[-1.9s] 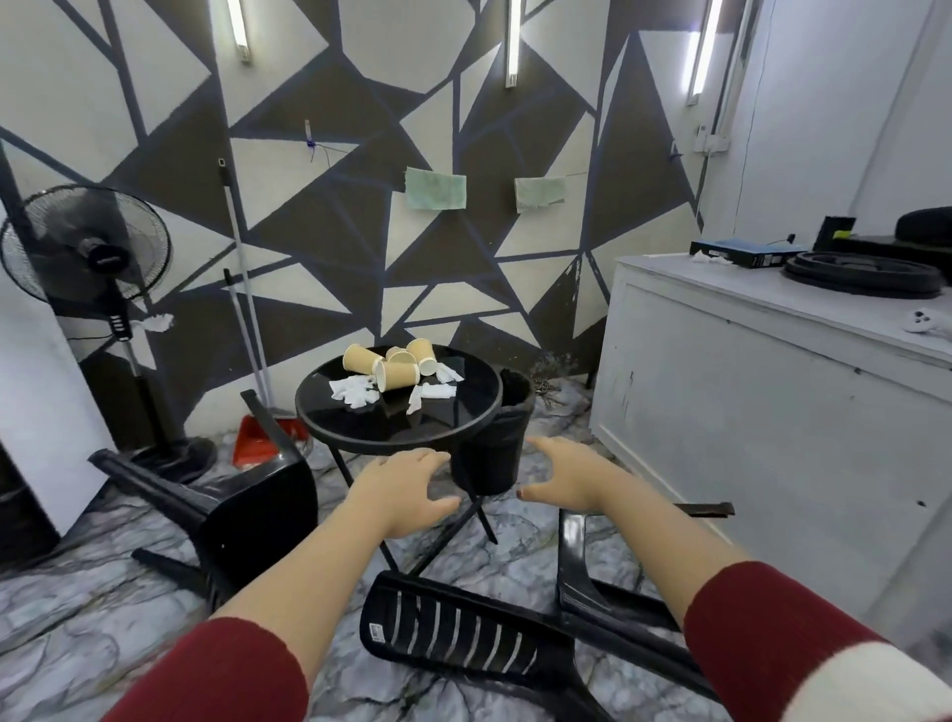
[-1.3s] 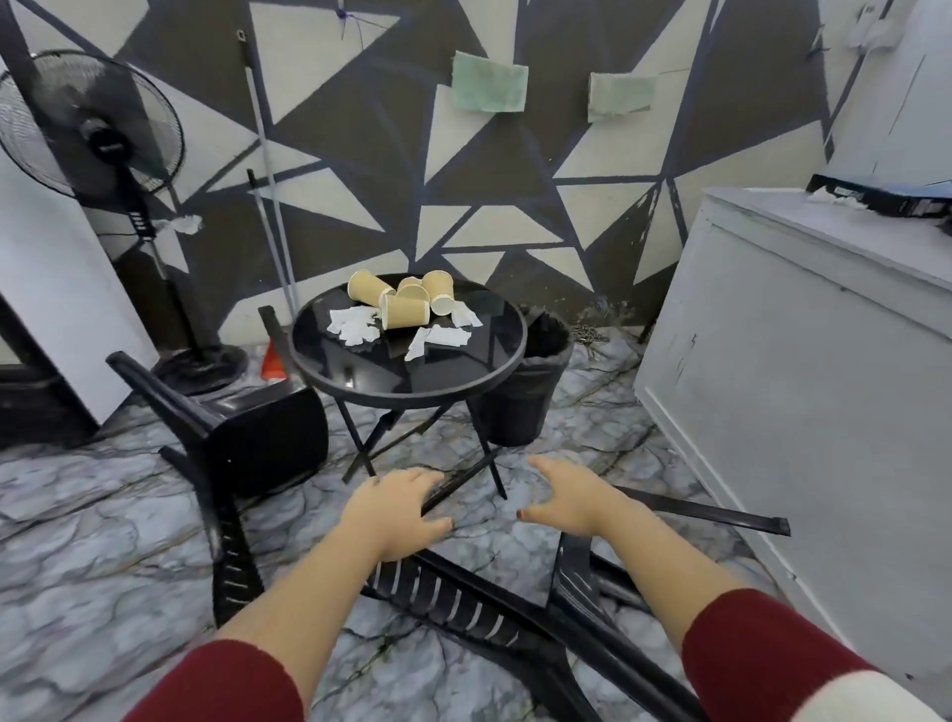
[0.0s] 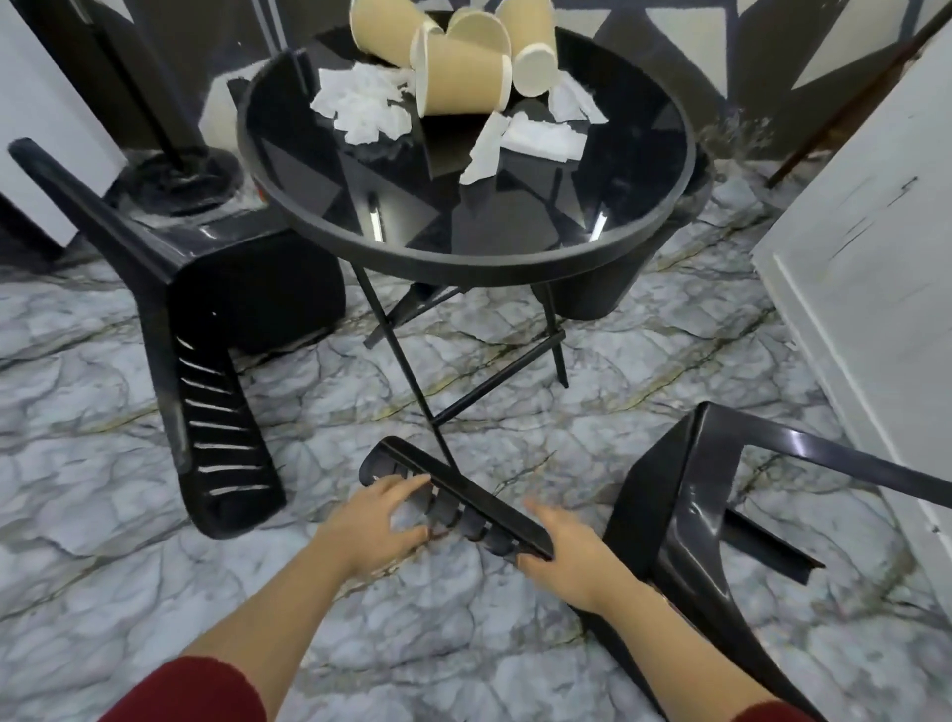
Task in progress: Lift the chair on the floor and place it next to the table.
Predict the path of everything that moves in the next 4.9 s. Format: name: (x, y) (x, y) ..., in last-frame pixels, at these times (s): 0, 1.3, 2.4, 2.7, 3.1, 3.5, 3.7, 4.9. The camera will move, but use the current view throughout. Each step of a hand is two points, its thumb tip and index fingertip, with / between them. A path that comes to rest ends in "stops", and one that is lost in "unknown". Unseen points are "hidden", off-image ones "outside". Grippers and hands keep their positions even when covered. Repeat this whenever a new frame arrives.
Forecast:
black plastic chair: (640, 573) (634, 561) outside outside outside outside outside outside
left hand: (431, 524)/(429, 470) (429, 461)/(413, 424) unknown
right hand: (516, 550)/(519, 496) (495, 512)/(494, 470) outside unknown

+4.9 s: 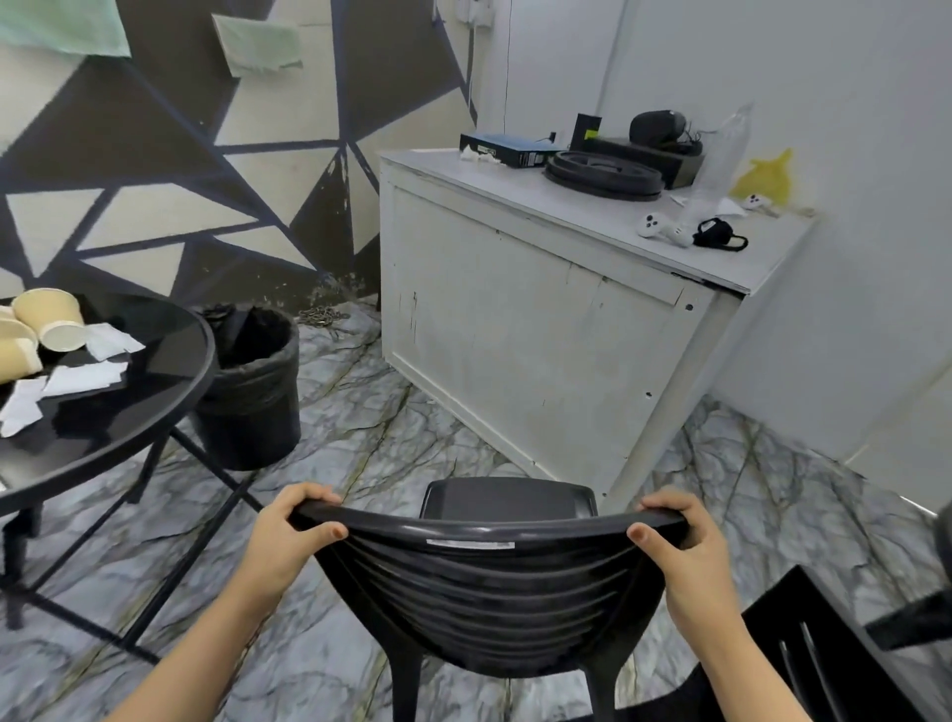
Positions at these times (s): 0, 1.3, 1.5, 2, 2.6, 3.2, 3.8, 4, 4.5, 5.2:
black plastic chair: (498, 603) (248, 566) (236, 537) (265, 481) (330, 449) (329, 449) (309, 410) (317, 386) (331, 371) (356, 386)
left hand: (346, 532)/(342, 505) outside (21, 517)/outside (156, 447)/(115, 439) (264, 415)/(234, 441) (265, 418)/(202, 450) (176, 396)/(176, 389) (225, 352)/(214, 357) (317, 335)/(289, 359) (336, 369)/(310, 389)
right hand: (635, 541)/(642, 508) (333, 381)/(335, 375) (321, 356)/(323, 355) (333, 316)/(333, 318) (372, 326)/(369, 316) (370, 335)/(367, 323) (317, 277)/(326, 269) (319, 269)/(326, 259) (331, 277)/(337, 258) (383, 283)/(370, 285)

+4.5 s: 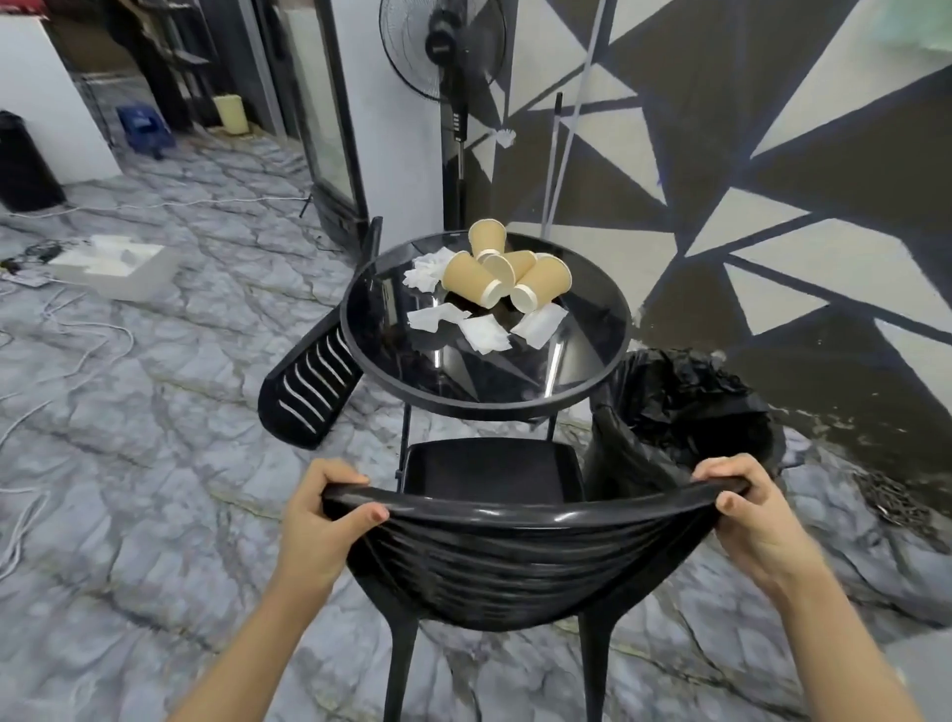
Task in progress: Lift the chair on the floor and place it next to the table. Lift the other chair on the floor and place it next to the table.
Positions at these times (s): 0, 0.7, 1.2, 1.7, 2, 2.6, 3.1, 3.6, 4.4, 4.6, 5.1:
black plastic chair: (498, 558) (478, 588) (485, 587) (489, 592) (487, 595) (487, 596) (488, 601) (496, 565) stops
left hand: (390, 512)/(364, 487) (335, 568)/(326, 536) (347, 583)/(334, 549) (365, 584)/(349, 537) (350, 604)/(335, 549) (341, 591)/(336, 548) (352, 587)/(338, 552) (352, 640)/(331, 535) outside outside outside
right hand: (693, 491)/(723, 484) (680, 619)/(686, 583) (698, 593)/(704, 558) (709, 609)/(723, 591) (681, 598)/(712, 600) (710, 639)/(695, 579) (713, 654)/(689, 575) (667, 598)/(661, 552) outside outside outside/(4, 671)

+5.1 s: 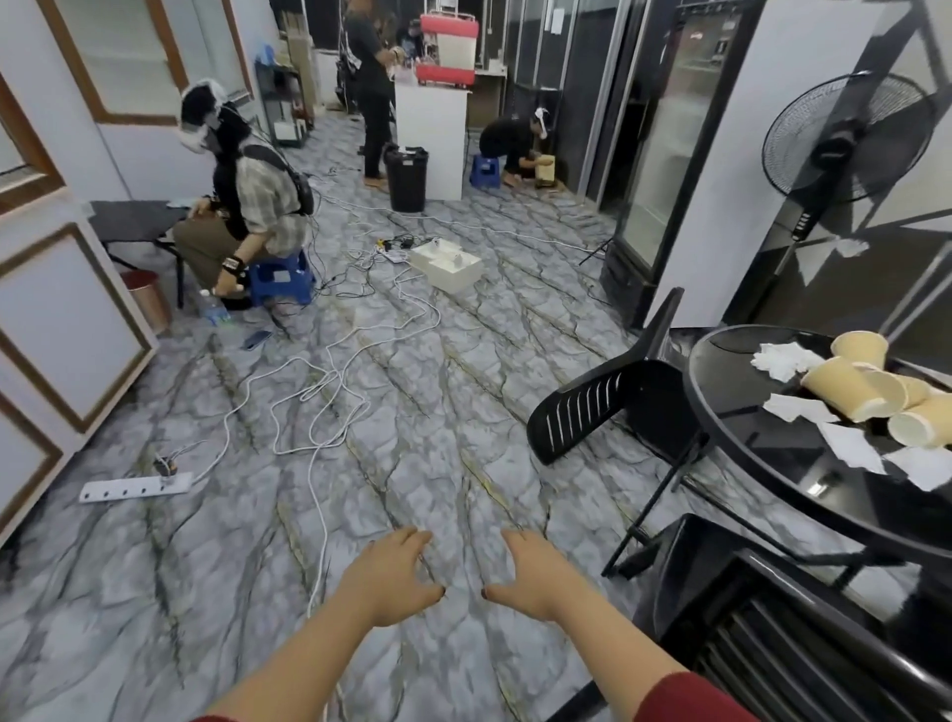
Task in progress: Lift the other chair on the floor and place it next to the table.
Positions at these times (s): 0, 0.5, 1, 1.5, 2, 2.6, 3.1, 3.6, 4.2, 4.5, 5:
left hand: (448, 582)/(430, 523) (456, 472)/(440, 439) (493, 383)/(478, 363) (488, 314)/(482, 304) (517, 279)/(514, 274) (564, 256)/(567, 253) (583, 244)/(593, 246) (631, 259)/(647, 269) (650, 277)/(670, 292) (641, 283)/(660, 301) (622, 328)/(637, 346)
right hand: (478, 585)/(503, 520) (476, 470)/(492, 441) (509, 389)/(522, 371) (504, 315)/(520, 311) (536, 285)/(551, 288) (579, 262)/(596, 265) (598, 252)/(615, 260) (634, 274)/(653, 286) (643, 286)/(657, 304) (631, 289)/(639, 307) (610, 338)/(617, 357)

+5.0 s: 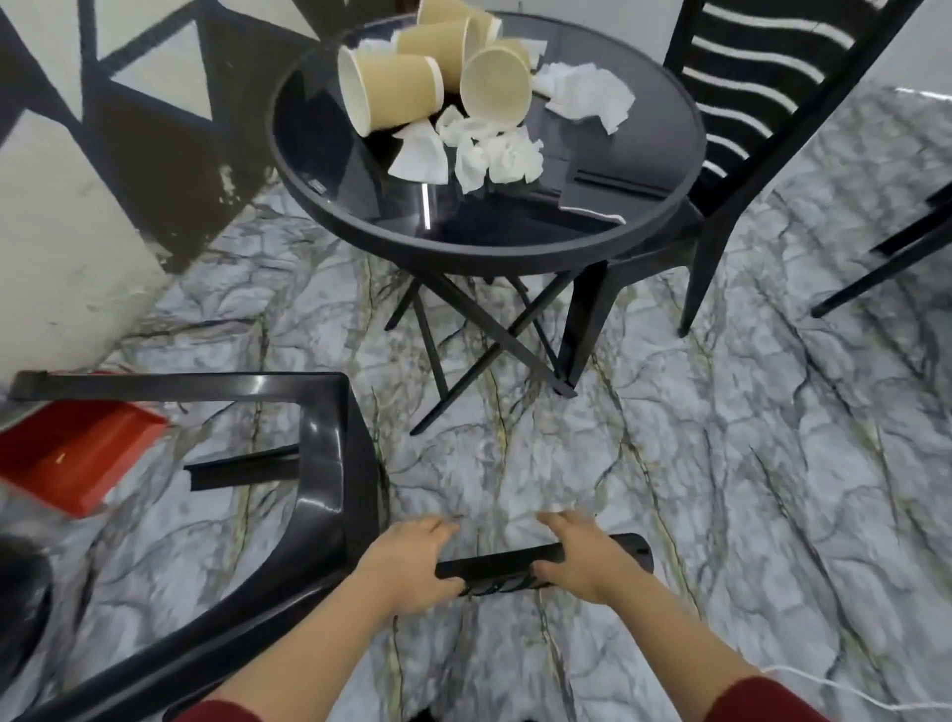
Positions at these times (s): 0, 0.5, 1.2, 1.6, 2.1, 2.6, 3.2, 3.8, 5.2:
black plastic chair: (320, 543) (338, 545) (351, 525) (295, 557) (167, 645) outside outside outside (272, 552)
left hand: (468, 578)/(461, 513) (521, 572)/(510, 538) (513, 562)/(513, 517) (412, 659)/(424, 584) outside unknown
right hand: (528, 558)/(536, 505) (518, 565)/(522, 538) (642, 488)/(692, 412) (533, 591)/(596, 484) unknown

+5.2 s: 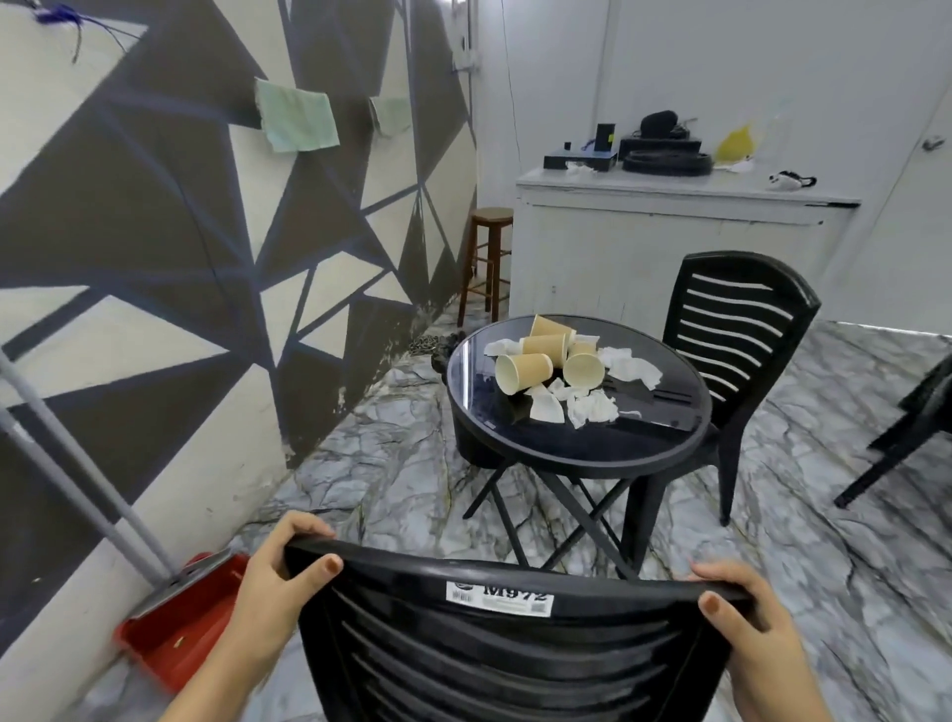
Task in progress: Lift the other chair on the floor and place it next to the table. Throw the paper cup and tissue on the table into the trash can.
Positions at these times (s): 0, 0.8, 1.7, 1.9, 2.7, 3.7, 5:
black plastic chair: (498, 662) (470, 510) (396, 494) (405, 494) (394, 522) (394, 519) (368, 452)
left hand: (341, 566)/(331, 537) (386, 421)/(385, 408) (326, 421)/(347, 408) (337, 409)/(360, 400) (317, 459)/(339, 441) (311, 465)/(342, 445) (260, 372)/(294, 369)
right hand: (687, 594)/(689, 580) (629, 519)/(656, 508) (564, 587)/(544, 553) (547, 612)/(532, 588) (479, 593)/(505, 606) (504, 606)/(508, 609) (315, 385)/(353, 357)

